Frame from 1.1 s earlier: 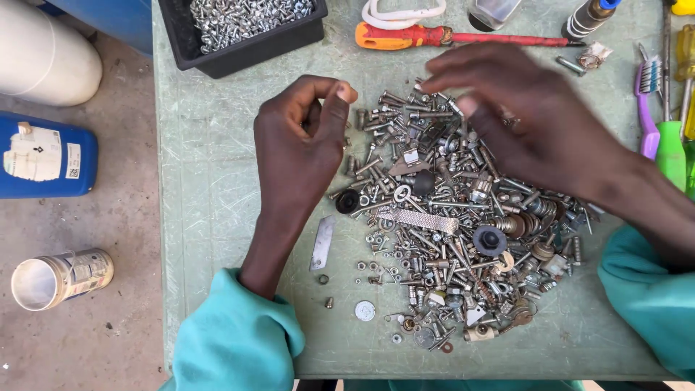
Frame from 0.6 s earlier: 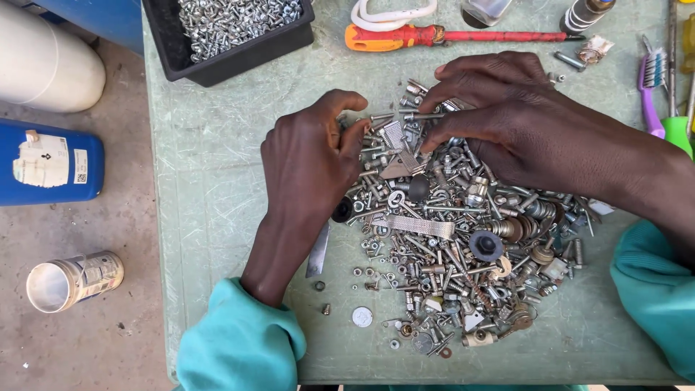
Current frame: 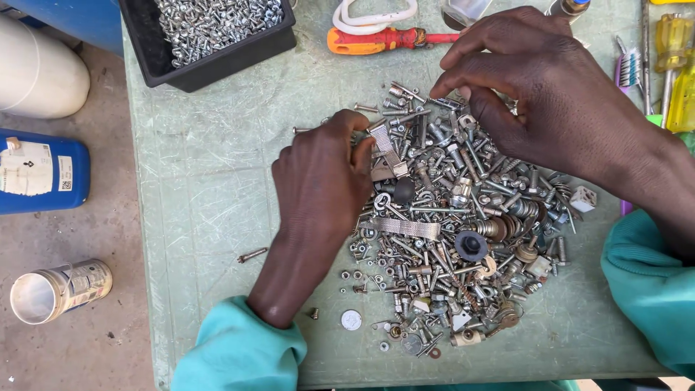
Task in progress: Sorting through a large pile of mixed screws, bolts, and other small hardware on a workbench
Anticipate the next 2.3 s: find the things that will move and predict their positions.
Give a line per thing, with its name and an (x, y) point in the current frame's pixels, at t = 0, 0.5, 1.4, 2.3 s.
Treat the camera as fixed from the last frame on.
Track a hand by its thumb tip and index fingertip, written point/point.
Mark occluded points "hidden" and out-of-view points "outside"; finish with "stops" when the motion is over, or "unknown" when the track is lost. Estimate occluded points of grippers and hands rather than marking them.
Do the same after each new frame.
small bunch of screws: hidden hidden (326, 137) (246, 148)
left hand: (370, 145)/(363, 130) (362, 148)/(356, 136) (321, 103)/(349, 116) (213, 76)/(251, 130)
right hand: (472, 86)/(437, 95) (402, 114)/(384, 91) (399, 129)/(387, 116) (423, 72)/(420, 72)

